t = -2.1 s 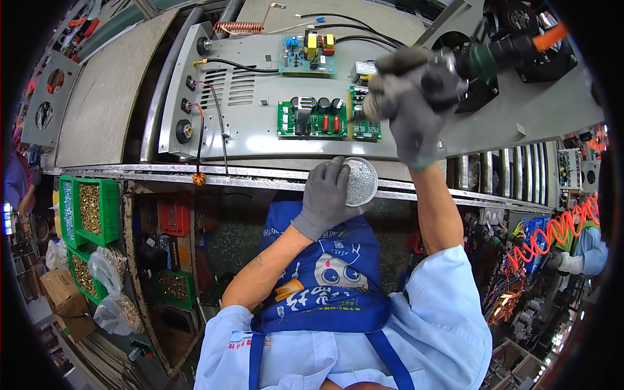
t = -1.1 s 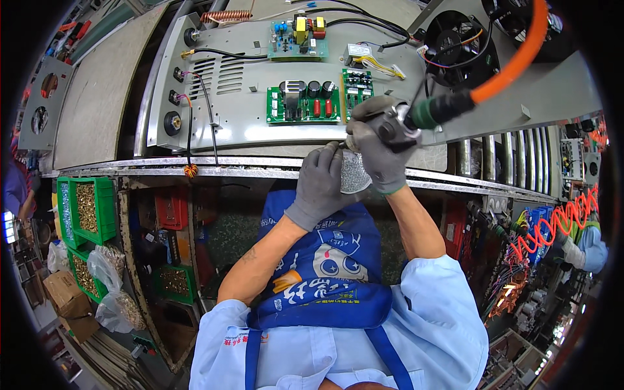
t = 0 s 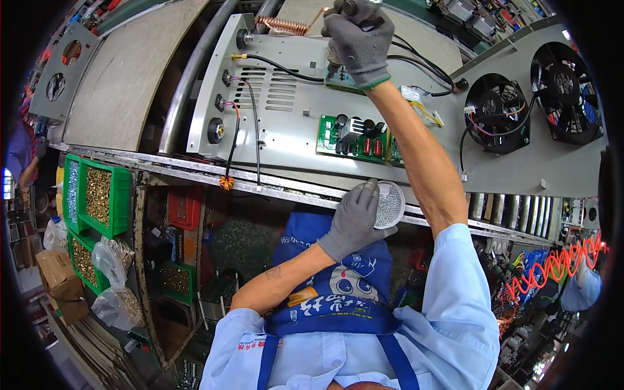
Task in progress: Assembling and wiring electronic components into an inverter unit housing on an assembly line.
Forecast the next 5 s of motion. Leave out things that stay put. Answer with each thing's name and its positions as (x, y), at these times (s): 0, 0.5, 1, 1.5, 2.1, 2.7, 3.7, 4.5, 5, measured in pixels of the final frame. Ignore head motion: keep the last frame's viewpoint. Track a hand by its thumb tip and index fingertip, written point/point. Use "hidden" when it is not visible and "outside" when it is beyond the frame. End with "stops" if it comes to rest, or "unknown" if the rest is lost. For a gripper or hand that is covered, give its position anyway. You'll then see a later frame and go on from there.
pneumatic screwdriver with orange hose: (353, 14) (340, 8) (361, 0) (473, 180) (443, 183) (481, 112) outside (464, 187) (446, 182)
left hand: (391, 228)/(376, 187) (385, 222)/(371, 181) (383, 217)/(374, 178) (385, 222)/(377, 184) (385, 223)/(379, 187) (387, 224)/(376, 184) (390, 229)/(379, 187) (384, 222)/(379, 181) (385, 224)/(383, 189)
right hand: (328, 16)/(336, 16) (315, 7)/(324, 9) (331, 5)/(342, 5) (430, 165)/(440, 156) (402, 170)/(412, 157) (433, 102)/(440, 77) outside (424, 174)/(436, 158) (408, 170)/(419, 158)

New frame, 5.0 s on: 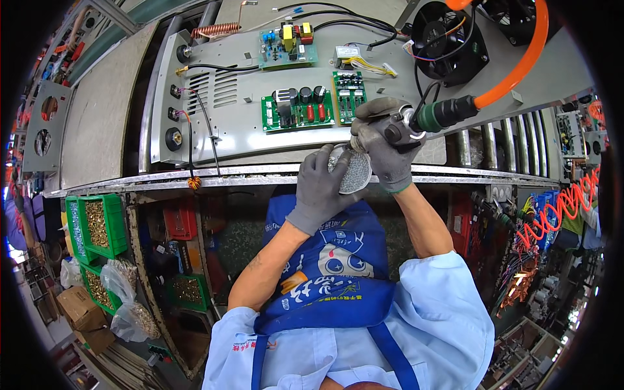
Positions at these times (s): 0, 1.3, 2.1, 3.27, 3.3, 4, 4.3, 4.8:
pneumatic screwdriver with orange hose: (404, 128) outside outside outside outside stops
round dish of screws: (350, 170) (362, 192) (366, 202) (356, 196) (358, 199) (352, 179) (349, 173) (178, 217)
left hand: (361, 191)/(348, 155) (362, 214)/(358, 172) (361, 217)/(360, 177) (360, 219)/(353, 177) (359, 220)/(353, 178) (355, 203)/(351, 160) (356, 196)/(350, 154) (198, 212)/(160, 208)
right hand: (357, 126)/(365, 110) outside outside outside outside outside (376, 84)/(376, 77) (390, 72)/(391, 62)

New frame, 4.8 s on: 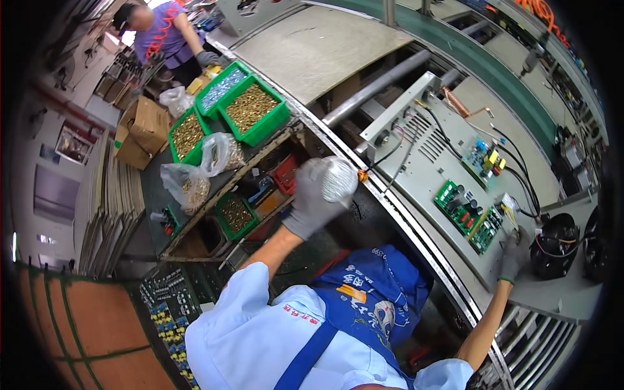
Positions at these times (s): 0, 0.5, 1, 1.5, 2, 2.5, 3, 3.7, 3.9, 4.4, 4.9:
round dish of screws: (336, 181) (245, 101) (255, 103) stops
yellow transformer wires with white plug: (511, 216) (516, 222) (518, 217) (523, 214) (510, 231) (522, 213) (517, 209) (505, 213) (503, 210) stops
left hand: (347, 193)/(330, 162) (249, 104)/(235, 93) (267, 98)/(250, 83) (493, 194)/(506, 181) (498, 239)/(500, 230) (513, 208)/(510, 208) (513, 200)/(505, 205) (510, 199)/(504, 199) (509, 199)/(504, 198) (501, 205)/(493, 202) (492, 205)/(489, 204)
right hand: (515, 233)/(520, 227) (513, 241)/(520, 218) (533, 214)/(536, 209) (528, 220)/(537, 201) (519, 238)/(527, 224) (525, 223)/(526, 221) (512, 219)/(525, 206) (511, 216)/(504, 215) (505, 216)/(497, 213) (499, 216)/(500, 210) (496, 214)/(497, 211)

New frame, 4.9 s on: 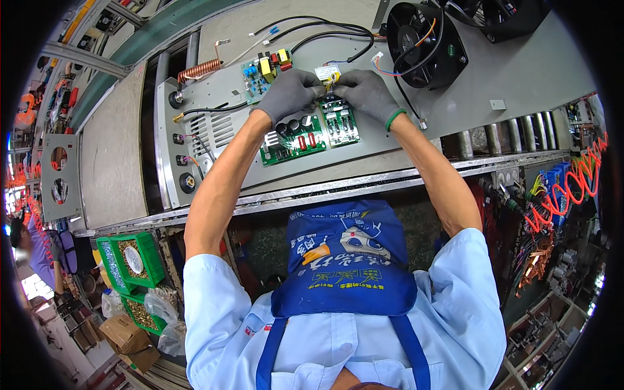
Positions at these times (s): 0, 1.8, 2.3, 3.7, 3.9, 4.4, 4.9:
left hand: (322, 91)/(321, 92) (269, 80)/(269, 74) (220, 153)/(209, 141) (321, 176)/(325, 159) (308, 180)/(312, 164) (273, 188)/(270, 174) (316, 192)/(315, 177)
right hand: (335, 91)/(335, 86) (387, 155)/(388, 148) (471, 222)/(470, 222) (486, 233)/(489, 232) (485, 225)/(490, 222) (500, 231)/(499, 236) (499, 229)/(501, 225)

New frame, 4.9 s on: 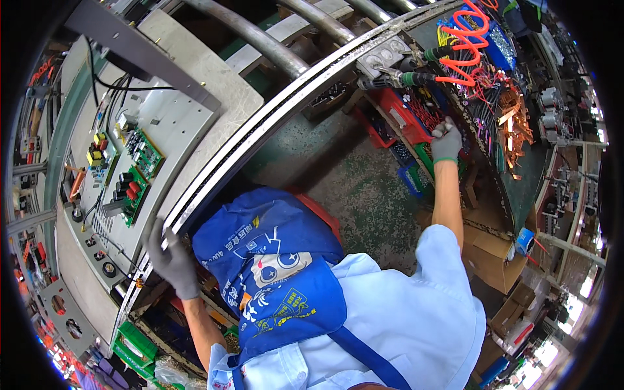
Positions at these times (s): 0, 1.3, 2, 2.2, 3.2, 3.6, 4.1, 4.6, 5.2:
gray metal inverter housing with fans: (125, 164) (125, 164) (125, 164) (125, 164) (125, 164) (125, 164) (123, 155) (133, 145) (128, 147)
red and black twisted wire: (435, 129) (156, 215) (153, 179) (153, 180) (167, 181) (166, 195) stops
black cable with white connector: hidden (119, 86) (119, 86) (119, 86) (110, 155) (180, 201) stops
black cable with metal terminal: hidden (92, 126) (92, 126) (92, 126) (92, 126) (92, 126) (92, 126) (92, 126) (102, 108)
left hand: (167, 231)/(159, 219) (150, 230)/(164, 209) (164, 200)/(171, 186) (167, 200)/(175, 186) (195, 197)/(196, 189) (197, 264)/(195, 254) (129, 269)/(120, 270) (132, 258)/(128, 259) (134, 261)/(129, 261)
right hand: (447, 123)/(446, 117) (137, 172)/(126, 171) (121, 138)/(122, 140) (122, 141)/(122, 141) (102, 196)/(97, 189) (215, 230)/(197, 231) (195, 129)/(188, 117) (186, 115)/(185, 112) (109, 99)/(100, 97)

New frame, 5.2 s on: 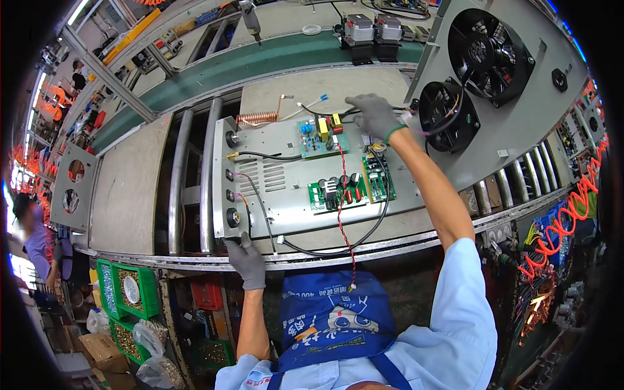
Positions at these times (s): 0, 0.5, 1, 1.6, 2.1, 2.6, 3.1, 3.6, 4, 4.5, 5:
gray metal inverter housing with fans: (357, 162) (357, 164) (354, 162) (365, 151) stops
black cable with metal terminal: (349, 110) (336, 81) (340, 101) hidden hidden hidden hidden hidden (390, 114) hidden hidden
large green circuit board and heatsink assembly: hidden hidden hidden (251, 369) (251, 369) (252, 366) (256, 360) (235, 366) (216, 372) (357, 143) (370, 110)
left hand: (244, 234)/(231, 228) (248, 237)/(236, 232) (252, 235)/(240, 225) (275, 310)/(266, 307) (262, 357)/(264, 360) (250, 351)/(254, 355) (253, 361)/(258, 366) (223, 386)/(227, 385) outside/(169, 388) (125, 178)/(129, 149) (275, 95)/(279, 94)
right hand: (355, 111)/(348, 100) (353, 79)/(348, 75) (342, 102)/(339, 99) (363, 116)/(358, 103) (349, 151)/(342, 134) (337, 182)/(326, 167) (367, 195)/(358, 182) (267, 306)/(267, 300) (246, 301)/(251, 303) (479, 46)/(461, 58) (449, 69)/(446, 78)

